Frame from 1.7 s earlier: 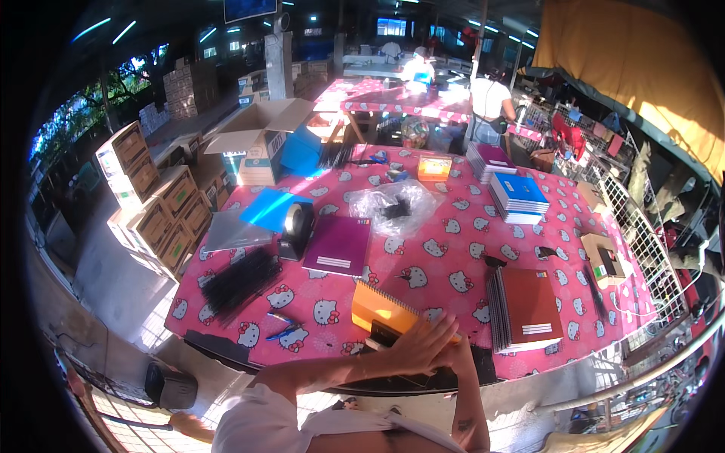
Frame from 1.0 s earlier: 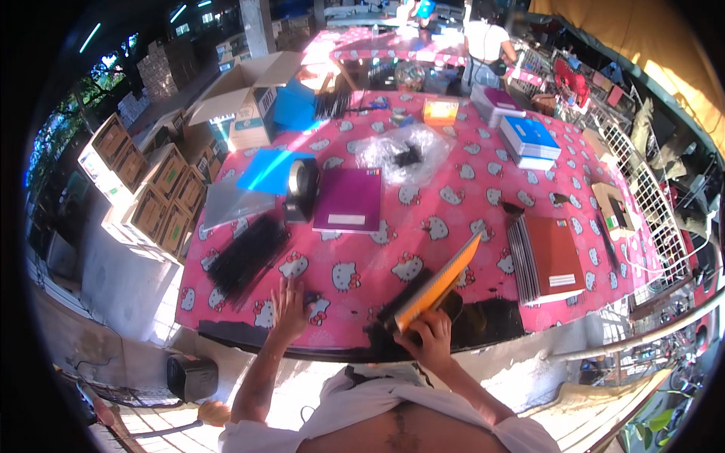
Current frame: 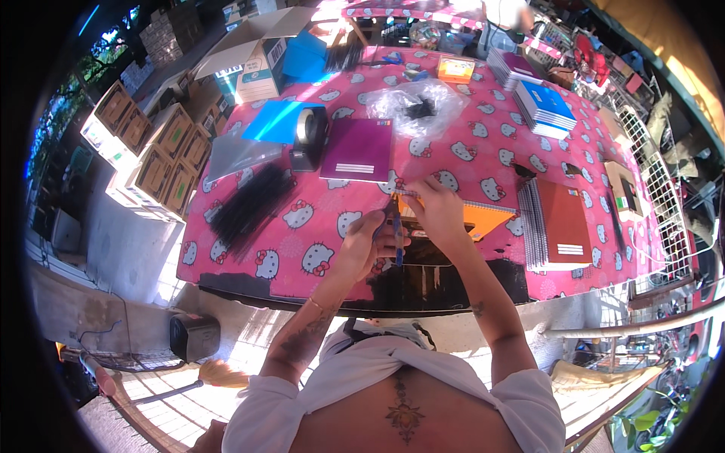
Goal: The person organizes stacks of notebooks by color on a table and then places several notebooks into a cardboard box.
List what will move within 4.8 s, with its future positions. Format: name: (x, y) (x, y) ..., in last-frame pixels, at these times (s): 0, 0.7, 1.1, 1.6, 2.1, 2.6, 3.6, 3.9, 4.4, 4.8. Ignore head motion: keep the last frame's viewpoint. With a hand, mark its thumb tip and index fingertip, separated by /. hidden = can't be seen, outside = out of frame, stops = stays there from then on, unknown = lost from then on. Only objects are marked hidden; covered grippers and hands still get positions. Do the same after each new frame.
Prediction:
orange spiral notebook: (467, 217) (442, 210) (638, 158) (562, 225) (576, 242) hidden hidden hidden hidden hidden
purple spiral notebook: (358, 149) (358, 149) (365, 154) (494, 89) (577, 221) (566, 223) (561, 242) (562, 244) (572, 243) (572, 243)
stack of spiral notebooks: (556, 224) (556, 224) (556, 224) (556, 224) (556, 224) (559, 231) (553, 246) (553, 249) (558, 253) (558, 253)
blue-handled cutting pliers: (398, 229) (337, 232) (339, 234) (339, 234) (339, 234) (339, 234) (339, 234) (339, 234) (339, 234) (329, 243)
black cardboard notebook stand: (424, 242) (424, 242) (424, 242) (424, 242) (424, 242) (424, 242) (424, 242) (425, 208) (391, 170) (391, 170)
left hand: (379, 211)/(391, 215) (341, 232)/(342, 218) (349, 155)/(326, 135) (453, 100)/(448, 66) (544, 228)/(536, 202) (542, 230)/(533, 205) (497, 255)/(490, 226) (418, 205)/(415, 179) (375, 186)/(357, 165) (339, 249)/(319, 230)
right hand: (408, 198)/(413, 191) (448, 209)/(449, 194) (683, 184)/(688, 173) (582, 223)/(584, 216) (575, 211)/(568, 212) (572, 215)/(566, 213) (571, 231)/(560, 222) (573, 234)/(560, 216) (518, 216)/(517, 211) (511, 229)/(514, 226)

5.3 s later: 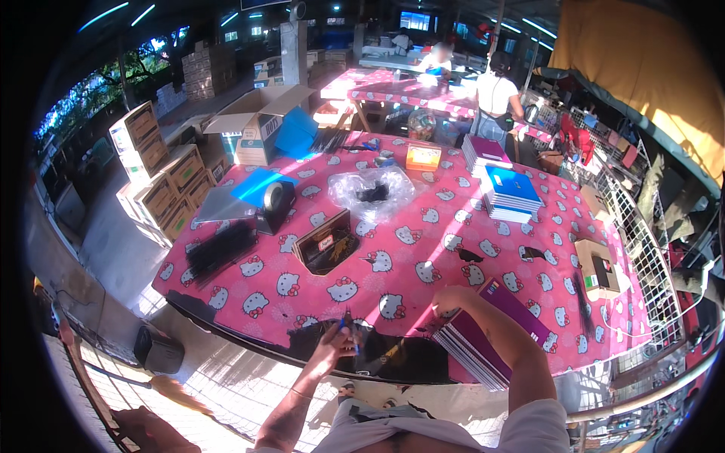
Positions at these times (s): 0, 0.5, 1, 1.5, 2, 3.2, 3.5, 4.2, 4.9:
blue-handled cutting pliers: (349, 331) (394, 348) (409, 349) (438, 352) (440, 356) stops
left hand: (343, 331)/(348, 324) (404, 346)/(402, 348) (406, 343)/(412, 341) (442, 339)/(446, 345) (442, 340)/(447, 347) stops
right hand: (438, 315)/(441, 312) (515, 385)/(442, 361) (522, 320)/(463, 280) (439, 317)/(440, 312) (436, 317)/(440, 313) (434, 320)/(437, 310) stops

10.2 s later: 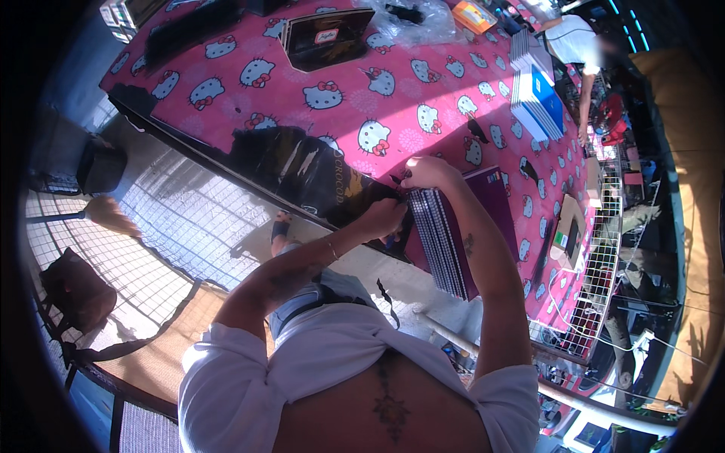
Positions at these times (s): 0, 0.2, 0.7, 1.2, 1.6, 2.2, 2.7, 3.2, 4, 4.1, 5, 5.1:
blue-handled cutting pliers: (397, 224) (397, 224) (396, 227) (387, 209) (401, 224) (403, 226) (399, 212) (398, 214) (396, 214) (391, 221) stops
left hand: (407, 206)/(401, 218) (408, 206)/(401, 217) (404, 203)/(401, 223) (393, 198)/(394, 202) (407, 203)/(408, 215) (405, 206)/(408, 214) (406, 212)/(407, 204) (401, 206)/(402, 205) (401, 209)/(403, 197) (399, 209)/(402, 199) (395, 204)/(398, 211) (395, 202)/(398, 210)
right hand: (404, 184)/(411, 171) (402, 184)/(412, 171) (399, 186)/(407, 176) (451, 157)/(460, 153) (447, 177)/(454, 171) stops

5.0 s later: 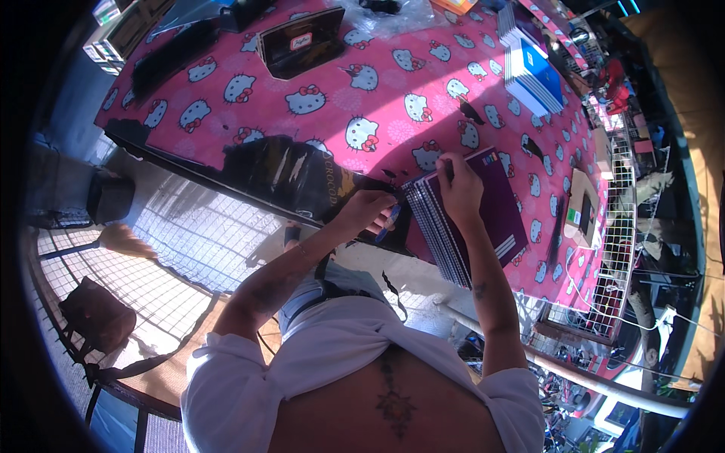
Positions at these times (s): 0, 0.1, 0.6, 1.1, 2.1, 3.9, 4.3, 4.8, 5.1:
blue-handled cutting pliers: (387, 221) (387, 220) (385, 218) (386, 222) (382, 220) (346, 160) stops
left hand: (391, 198)/(395, 205) (391, 196)/(396, 204) (390, 196)/(393, 204) (388, 198)/(394, 205) (388, 194)/(389, 205) (293, 122)/(295, 93) outside outside outside
right hand: (441, 163)/(446, 159) (440, 163)/(446, 159) (441, 163)/(447, 159) (440, 163)/(446, 159) (440, 163)/(446, 159) (414, 2)/(410, 5) (402, 2)/(396, 6) (412, 36)/(429, 18) (419, 18)/(435, 8)

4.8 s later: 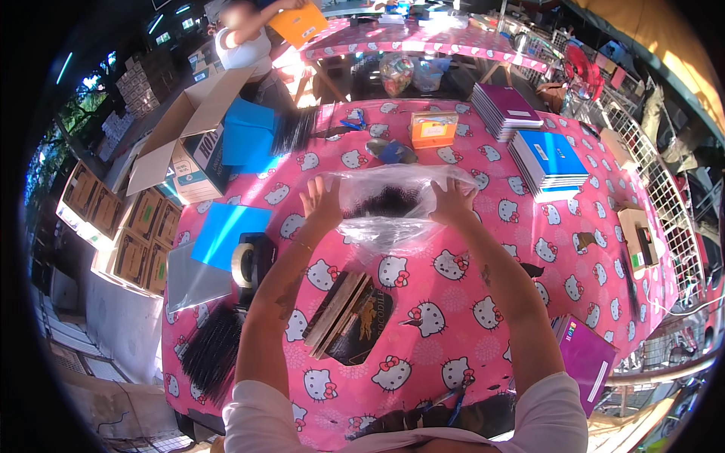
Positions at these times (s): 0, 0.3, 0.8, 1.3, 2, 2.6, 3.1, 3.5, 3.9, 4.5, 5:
purple spiral notebook: (582, 362) (582, 362) (582, 362) (582, 362) (582, 362) (582, 362) (582, 362) (582, 362) (582, 362) (561, 357) (569, 366)
stack of spiral notebooks: (575, 360) (575, 360) (575, 360) (575, 360) (575, 360) (575, 360) (575, 360) (575, 360) (575, 360) (555, 363) (563, 372)
clear plastic bag with black clippings: (390, 206) (385, 208) (399, 186) (401, 201) (401, 227) (401, 226) (402, 245) stops
left hand: (335, 213)/(336, 179) (345, 198)/(338, 166) (330, 157)/(331, 149) (344, 196)/(331, 192) (330, 191)/(328, 178) (340, 202)/(339, 191) (369, 216)/(368, 197) (374, 241)/(372, 209) (462, 408)/(463, 385) (547, 401)/(531, 388) (537, 332)/(524, 321)
right hand: (434, 217)/(436, 181) (433, 201)/(439, 173) (472, 146)/(465, 143) (438, 195)/(447, 161) (466, 186)/(459, 183) (466, 211)/(461, 204) (442, 213)/(441, 211) (418, 243)/(412, 218) (568, 306)/(565, 283) (600, 318)/(589, 324) (575, 407)/(567, 405)

